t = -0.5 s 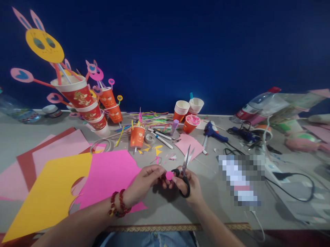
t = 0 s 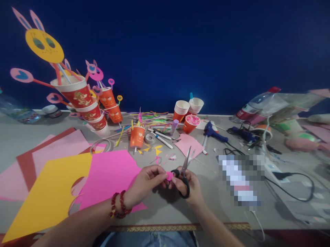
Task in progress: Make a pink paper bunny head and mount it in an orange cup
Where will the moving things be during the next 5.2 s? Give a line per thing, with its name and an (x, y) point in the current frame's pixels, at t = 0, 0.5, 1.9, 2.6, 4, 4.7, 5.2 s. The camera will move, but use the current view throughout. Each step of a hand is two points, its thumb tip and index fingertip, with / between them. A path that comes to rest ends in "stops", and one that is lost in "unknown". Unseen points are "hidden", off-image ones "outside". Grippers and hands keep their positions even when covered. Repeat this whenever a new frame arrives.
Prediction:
black-handled scissors: (184, 173) (185, 170) (175, 177) (168, 180) (172, 175) (189, 174) (188, 175)
small bright pink paper cutout: (170, 176) (172, 174) (164, 173) (158, 168) (161, 166) (157, 164) (156, 154)
left hand: (168, 174)/(166, 180) (164, 170)/(167, 179) (167, 171)/(163, 177) (159, 166)/(156, 171) (161, 165)/(160, 169) (159, 159)/(153, 169) (165, 180)/(158, 175)
right hand: (170, 177)/(173, 181) (172, 174)/(174, 181) (166, 182)/(170, 184) (162, 190)/(171, 190) (166, 182)/(169, 185) (189, 179)/(197, 180) (190, 183)/(199, 179)

